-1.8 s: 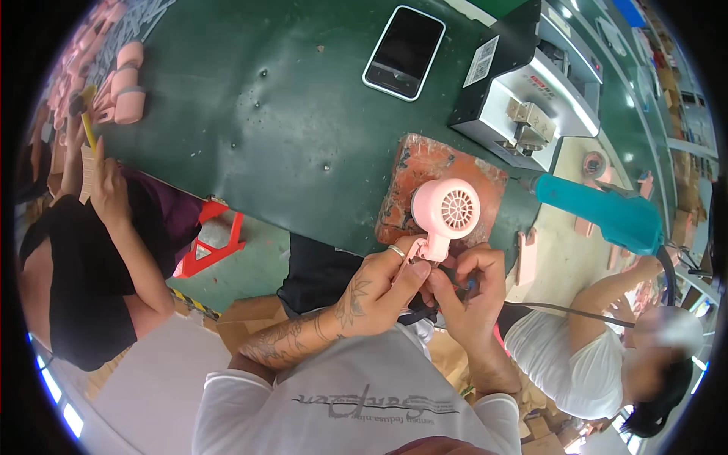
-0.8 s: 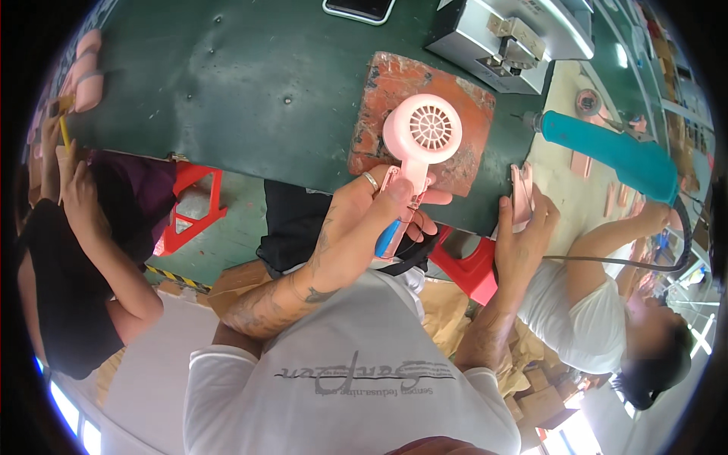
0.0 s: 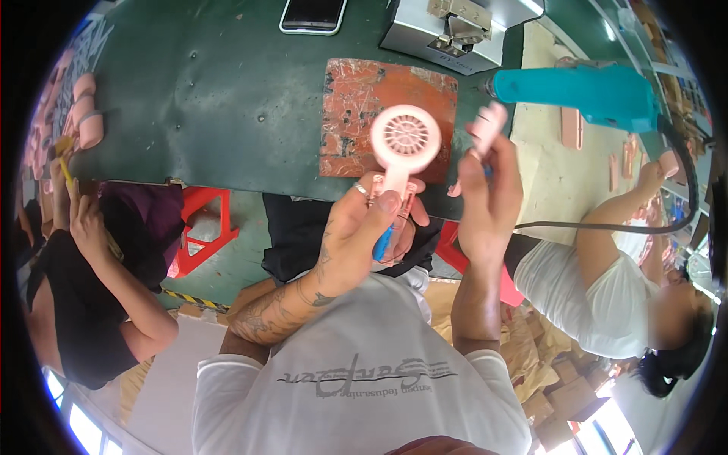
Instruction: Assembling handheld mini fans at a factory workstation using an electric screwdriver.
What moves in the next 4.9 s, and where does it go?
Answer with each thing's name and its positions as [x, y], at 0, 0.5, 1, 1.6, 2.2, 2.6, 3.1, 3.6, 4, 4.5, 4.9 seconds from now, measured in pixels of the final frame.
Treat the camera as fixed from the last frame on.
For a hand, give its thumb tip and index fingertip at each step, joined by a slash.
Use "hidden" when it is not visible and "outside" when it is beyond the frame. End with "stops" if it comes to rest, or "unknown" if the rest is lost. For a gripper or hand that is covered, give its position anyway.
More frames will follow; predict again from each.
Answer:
pink handheld mini fan: [397, 176] [335, 174] [393, 174] [388, 184] [350, 162] [349, 158] [362, 154] [365, 156] [365, 152] [361, 163] [363, 159]
pink fan handle cover: [482, 139] [418, 127] [402, 96] [402, 96] [455, 121] [478, 143] [506, 158] [432, 188] [386, 230] [437, 202] [412, 200]
small blue-handled screwdriver: [487, 171] [452, 140] [482, 166] [450, 165] [431, 220] [435, 220] [441, 219] [447, 218] [396, 258] [444, 231] [425, 226]
left hand: [380, 190]/[413, 184] [332, 192]/[364, 175] [387, 209]/[392, 199] [391, 216]/[392, 208] [339, 167]/[383, 162] [335, 161]/[380, 155] [341, 157]/[390, 142] [342, 156]/[390, 140] [356, 159]/[397, 144] [387, 188]/[394, 156] [376, 173]/[387, 152]
right hand: [467, 162]/[475, 134] [421, 146]/[452, 97] [436, 159]/[437, 95] [415, 167]/[417, 104] [432, 150]/[464, 107] [497, 173]/[498, 116] [505, 173]/[513, 139] [424, 210]/[453, 167] [392, 262]/[406, 204] [438, 227]/[450, 185] [411, 225]/[432, 180]

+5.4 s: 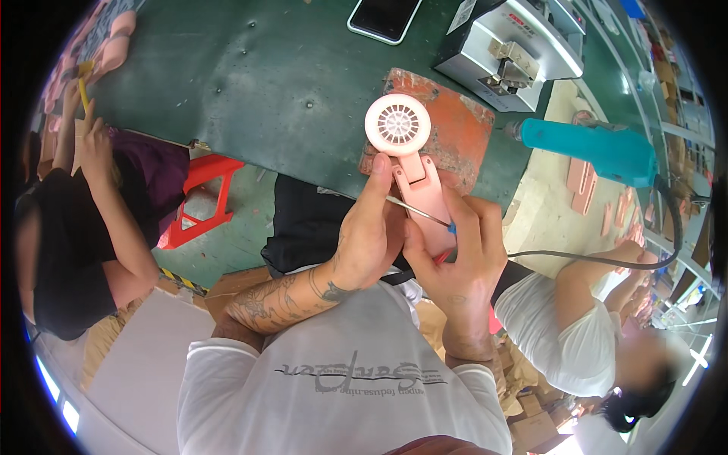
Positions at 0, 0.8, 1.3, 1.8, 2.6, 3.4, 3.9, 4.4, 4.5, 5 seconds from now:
pink handheld mini fan: [411, 167] [397, 161] [394, 156] [430, 159] [436, 165] [444, 179] [450, 182] [436, 171] [439, 176] [449, 167]
pink fan handle cover: [428, 207] [410, 214] [404, 207] [426, 185] [421, 210] [431, 227] [439, 223] [424, 218] [426, 224] [438, 213]
small blue-handled screwdriver: [441, 223] hidden hidden [523, 171] stops
teal electric screwdriver: [585, 144] [585, 144] [585, 144] [585, 144] [576, 203] [564, 306] [552, 307] [627, 161] [618, 108] [623, 224]
left hand: [372, 154]/[434, 157] [405, 174]/[428, 161] [408, 168]/[429, 155] [437, 189]/[430, 172] [438, 175]/[449, 176] [452, 202]/[452, 198] [456, 207]/[454, 200] [437, 181]/[450, 187] [436, 182]/[450, 188] [446, 180]/[456, 181]
right hand: [416, 224]/[447, 188] [407, 250]/[439, 232] [394, 246]/[416, 231] [574, 192]/[597, 164] [610, 243]/[586, 168] [550, 379]/[574, 266] [535, 370]/[552, 277] [642, 158]/[602, 94] [623, 84]/[585, 57] [648, 244]/[607, 147]

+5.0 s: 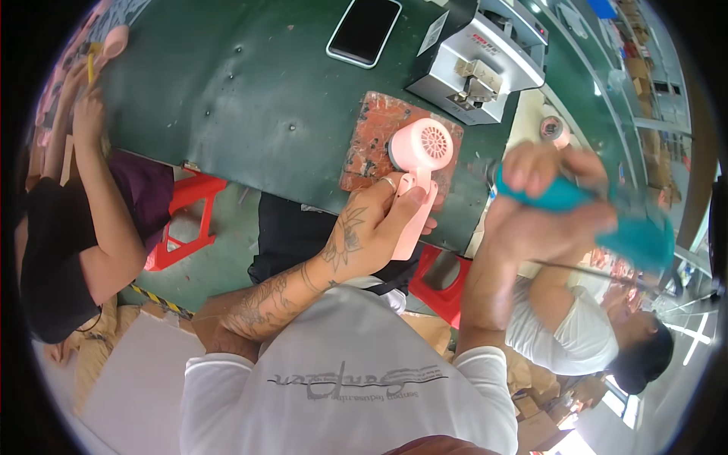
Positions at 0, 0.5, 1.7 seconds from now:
pink handheld mini fan: [421, 180] [423, 181] [251, 93]
pink fan handle cover: [413, 223] [417, 228] [246, 122]
teal electric screwdriver: [580, 210] [531, 275] [544, 274]
left hand: [418, 192]/[428, 193] [425, 198]/[425, 202] [266, 101]/[254, 96]
right hand: [610, 225]/[561, 146] [536, 348]/[528, 231] [567, 312]/[550, 245]

